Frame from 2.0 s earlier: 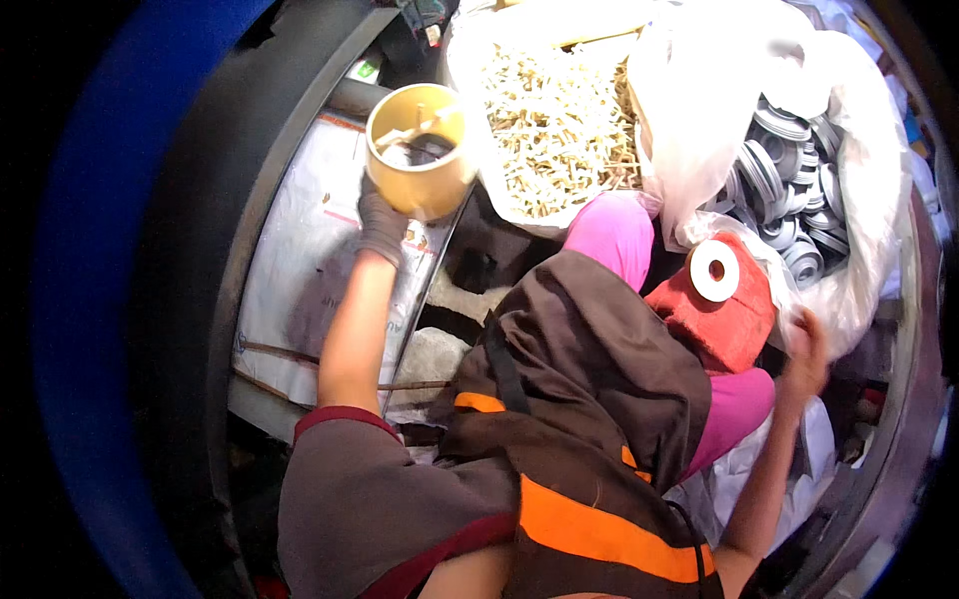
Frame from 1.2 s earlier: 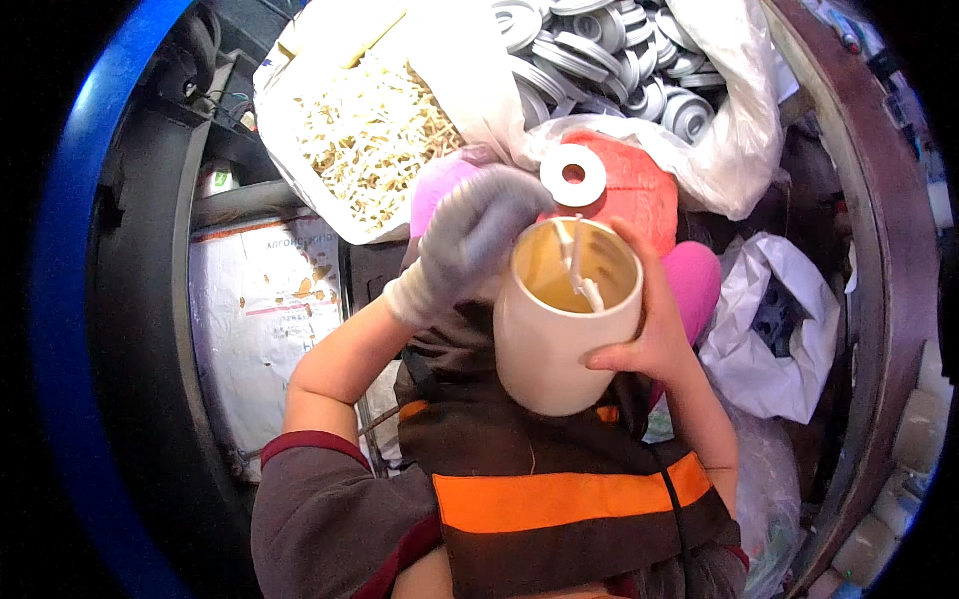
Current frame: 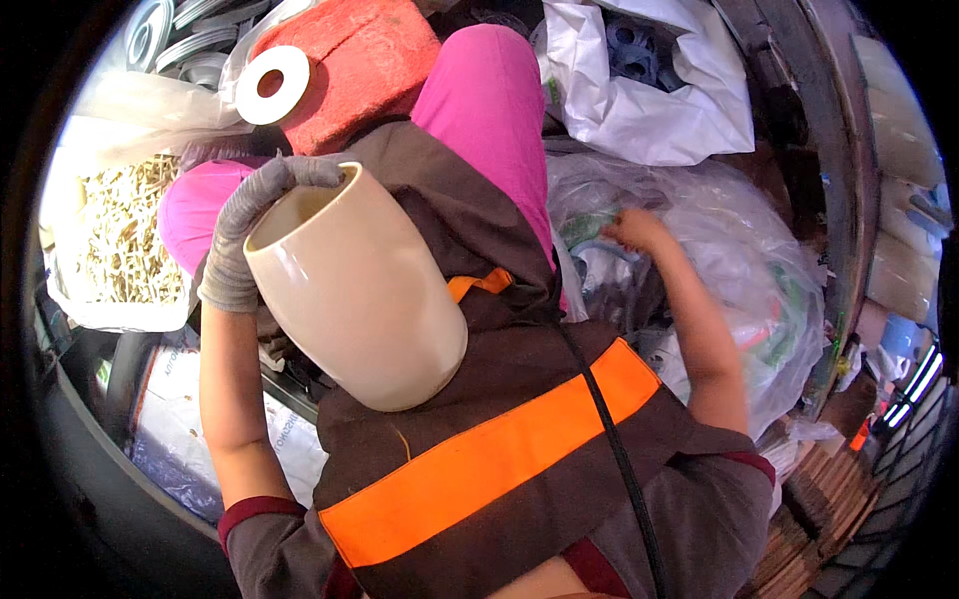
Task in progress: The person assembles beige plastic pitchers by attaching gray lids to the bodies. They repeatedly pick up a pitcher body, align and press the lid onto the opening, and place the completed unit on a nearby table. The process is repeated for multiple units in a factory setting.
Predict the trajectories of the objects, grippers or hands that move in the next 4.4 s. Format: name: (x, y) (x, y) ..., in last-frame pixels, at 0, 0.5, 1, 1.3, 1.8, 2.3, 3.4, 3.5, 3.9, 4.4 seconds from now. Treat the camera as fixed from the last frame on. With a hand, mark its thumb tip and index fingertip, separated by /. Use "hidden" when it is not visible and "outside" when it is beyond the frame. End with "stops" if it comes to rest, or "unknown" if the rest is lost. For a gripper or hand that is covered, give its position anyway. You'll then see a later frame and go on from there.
beige pitcher body: (360, 288) (355, 291) (353, 297) (347, 298) (352, 298) (370, 307) (318, 41) (310, 75) (318, 76) (326, 81)
gray lid with handle: hidden (595, 155) (322, 139) (333, 133) (340, 138) (328, 168) outside outside (344, 6) (304, 11)
white ring-shaped tool: (271, 84) (271, 84) (271, 84) (271, 84) (271, 84) (271, 84) (207, 68) (136, 41) outside (275, 25)
left hand: (271, 167)/(327, 170) (257, 152)/(341, 142) (199, 180)/(309, 137) (198, 177)/(316, 132) (211, 177)/(312, 135) (270, 199)/(319, 151) (234, 53)/(190, 51) unknown
right hand: (602, 232)/(620, 235) (619, 157)/(621, 126) (433, 87)/(413, 73) (450, 87)/(431, 71) (454, 93)/(437, 72) (456, 127)/(437, 97) outside/(455, 5) (380, 8)/(382, 11) (383, 55)/(397, 21) (403, 70)/(426, 41)

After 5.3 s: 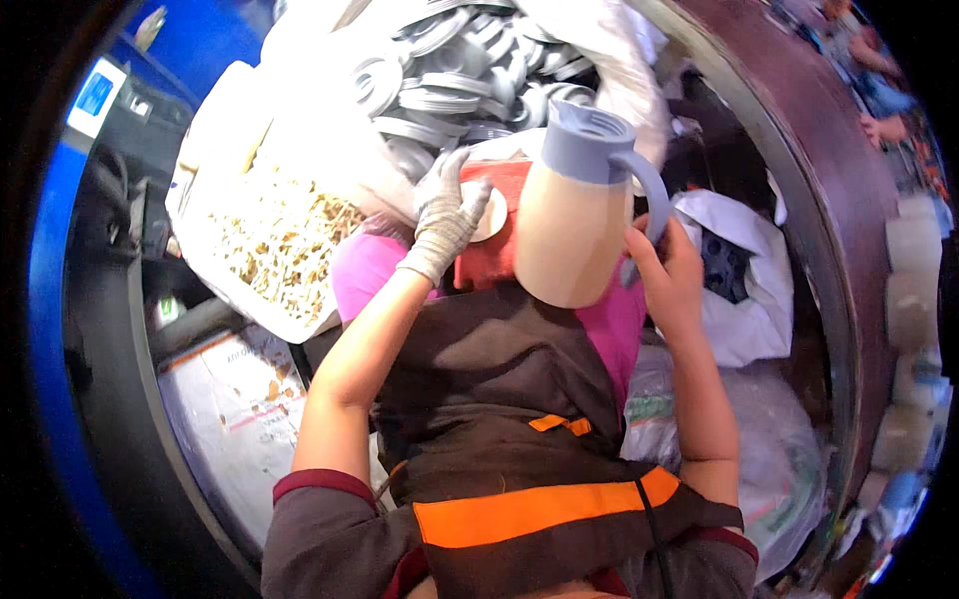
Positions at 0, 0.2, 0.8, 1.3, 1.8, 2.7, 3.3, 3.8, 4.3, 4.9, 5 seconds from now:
beige pitcher body: (571, 237) (531, 248) (387, 247) (405, 231) (415, 257) (496, 254) (550, 249) (539, 255) (508, 266) (519, 412) (519, 410)
gray lid with handle: (589, 145) (471, 209) (281, 275) (317, 272) (326, 279) (373, 250) (432, 247) (437, 255) (420, 251) (508, 349) (537, 339)
gray round base cap: hidden hidden hidden (489, 180) (520, 232) (598, 265) (652, 263) (639, 262) (610, 291) (563, 467) (552, 474)
left hand: (487, 184)/(465, 151) (479, 246)/(484, 195) (278, 270)/(297, 251) (303, 256)/(329, 242) (317, 250)/(339, 241) (332, 246)/(372, 216) (379, 223)/(417, 207) (426, 228)/(455, 224) (387, 228)/(420, 217) (461, 331)/(472, 313) (467, 263)/(476, 261)
right hand: (633, 233)/(636, 230) (563, 249)/(564, 216) (459, 116)/(463, 108) (532, 261)/(535, 236) (559, 320)/(558, 284) (582, 254)/(582, 215) (691, 208)/(650, 168) (724, 230)/(691, 188) (615, 311)/(633, 245) (584, 334)/(560, 339) (558, 368)/(540, 374)

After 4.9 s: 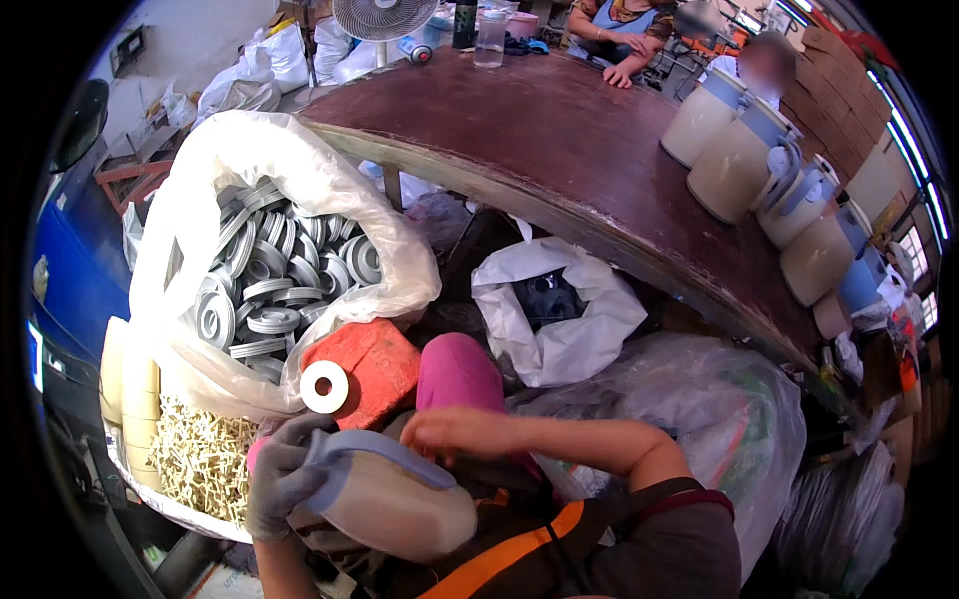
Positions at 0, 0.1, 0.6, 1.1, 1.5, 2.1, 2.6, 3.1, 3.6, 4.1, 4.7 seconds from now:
beige pitcher body: (397, 509) (396, 508) (567, 137) (618, 90) (618, 90) hidden hidden hidden hidden hidden hidden
gray lid with handle: (330, 467) (342, 453) (590, 37) (631, 42) (631, 42) hidden hidden hidden hidden hidden hidden
beige pitcher body: outside outside outside outside outside outside outside (258, 577) (357, 508) (368, 511) (380, 494)
beige plastic sprue: hidden hidden hidden hidden hidden outside outside (265, 567) (369, 476) (377, 491) hidden
left hand: (320, 473)/(331, 460) (310, 428)/(321, 424) (358, 437)/(360, 445) (370, 432)/(375, 427) (612, 550)/(632, 543) (422, 457)/(410, 395) outside (234, 539)/(235, 513) (342, 495)/(330, 469) (383, 506)/(365, 499) (307, 456)/(328, 455)
right hand: (414, 432)/(409, 445) (404, 466)/(404, 477) (620, 117)/(598, 117) (541, 145)/(579, 112) (487, 368)/(480, 342) (443, 489)/(434, 486) (430, 466)/(426, 468) (350, 522)/(297, 444) (403, 517)/(368, 430) (391, 502)/(368, 473) (440, 385)/(442, 377)

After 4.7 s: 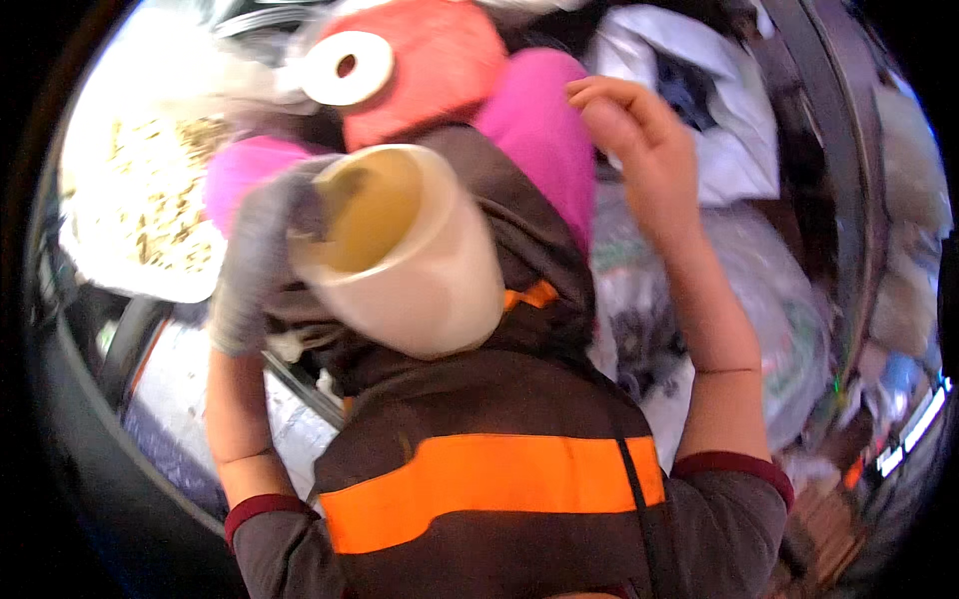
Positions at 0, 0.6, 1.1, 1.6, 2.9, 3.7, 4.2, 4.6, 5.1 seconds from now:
white ring-shaped tool: (348, 67) (348, 67) (348, 67) (348, 67) (348, 67) (348, 67) (348, 67) (348, 67) (297, 46)
beige pitcher body: (399, 252) (458, 275) (446, 278) (443, 284) (460, 269) (452, 285) (458, 301) (474, 297) (434, 23)
gray lid with handle: hidden hidden hidden (418, 128) (451, 116) (439, 154) (447, 173) (486, 170) outside
left hand: (290, 165)/(328, 167) (435, 158)/(468, 162) (430, 185)/(452, 170) (356, 122)/(406, 95) (351, 110)/(417, 104) (406, 153)/(440, 123) (433, 184)/(450, 140) (410, 100)/(447, 92) (320, 16)/(293, 0)
right hand: (586, 113)/(583, 103) (629, 335)/(636, 336) (619, 264)/(630, 273) (661, 164)/(611, 162) (531, 91)/(506, 81) (508, 131)/(493, 108) (519, 156)/(505, 130) (569, 142)/(593, 190) outside/(604, 5)

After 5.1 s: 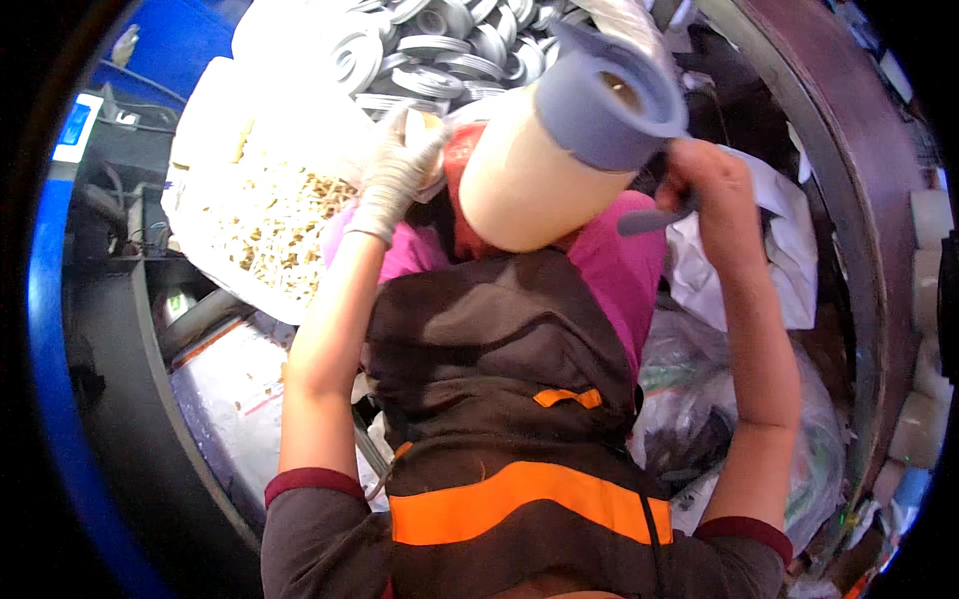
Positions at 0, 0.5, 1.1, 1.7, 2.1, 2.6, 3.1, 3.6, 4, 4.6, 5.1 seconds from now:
white ring-shaped tool: (424, 147) (523, 102) (445, 74) (389, 61) (475, 188) (465, 178) stops
beige pitcher body: (536, 180) (525, 202) (513, 197) (515, 199) (568, 207) (434, 275) (382, 190) (410, 214) (431, 273) (465, 264) (465, 244)
gray lid with handle: (611, 102) (557, 152) (482, 131) (509, 132) (576, 104) (337, 243) (294, 250) (322, 249) (331, 265) (331, 259) (358, 255)
gray round base cap: hidden hidden hidden hidden hidden hidden (452, 82) (503, 176) (540, 271) (593, 264) (572, 237)
left hand: (447, 128)/(424, 102) (556, 136)/(559, 59) (548, 73)/outside (415, 37)/(414, 35) (475, 140)/(467, 125) (326, 242)/(355, 241) (269, 250)/(300, 228) (297, 236)/(328, 219) (319, 236)/(355, 225) (301, 251)/(338, 224) (335, 233)/(362, 215)
right hand: (675, 148)/(661, 175) (559, 174)/(570, 155) (565, 185)/(585, 165) (584, 179)/(598, 173) (657, 156)/(658, 164) (434, 102)/(436, 98) (472, 147)/(483, 127) (521, 267)/(523, 233) (545, 312)/(554, 212) (609, 190)/(574, 159) (605, 205)/(579, 161)

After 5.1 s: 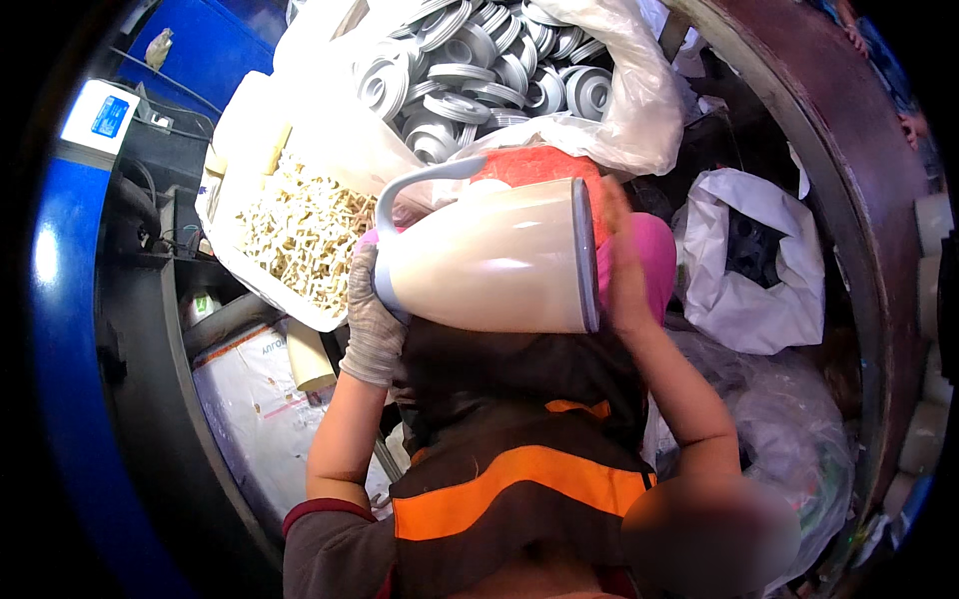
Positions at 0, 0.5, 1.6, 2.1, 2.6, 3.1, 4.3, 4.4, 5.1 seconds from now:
beige pitcher body: (487, 262) (494, 256) (529, 303) (515, 286) (508, 254) (714, 231) hidden hidden hidden
gray lid with handle: (387, 270) (400, 270) (415, 277) (413, 273) (415, 260) (766, 71) hidden hidden hidden
gray round base cap: (586, 256) (586, 251) (636, 318) (614, 289) (602, 251) hidden hidden hidden hidden
beige pitcher body: (309, 358) (309, 358) (309, 358) (309, 358) (309, 358) (309, 358) (317, 347) (319, 344) (320, 291)
left hand: (365, 247)/(391, 233) (379, 247)/(407, 236) (389, 257)/(432, 245) (400, 250)/(438, 247) (402, 234)/(432, 225) (434, 215)/(452, 210) (320, 371)/(326, 380) (321, 369)/(326, 376) (278, 294)/(294, 272)
right hand: (614, 224)/(592, 184) (606, 256)/(593, 199) (661, 209)/(620, 195) (660, 208)/(624, 200) (668, 208)/(643, 192) (811, 283)/(777, 261) (672, 195)/(675, 168) (671, 200)/(673, 174) (486, 307)/(482, 248)

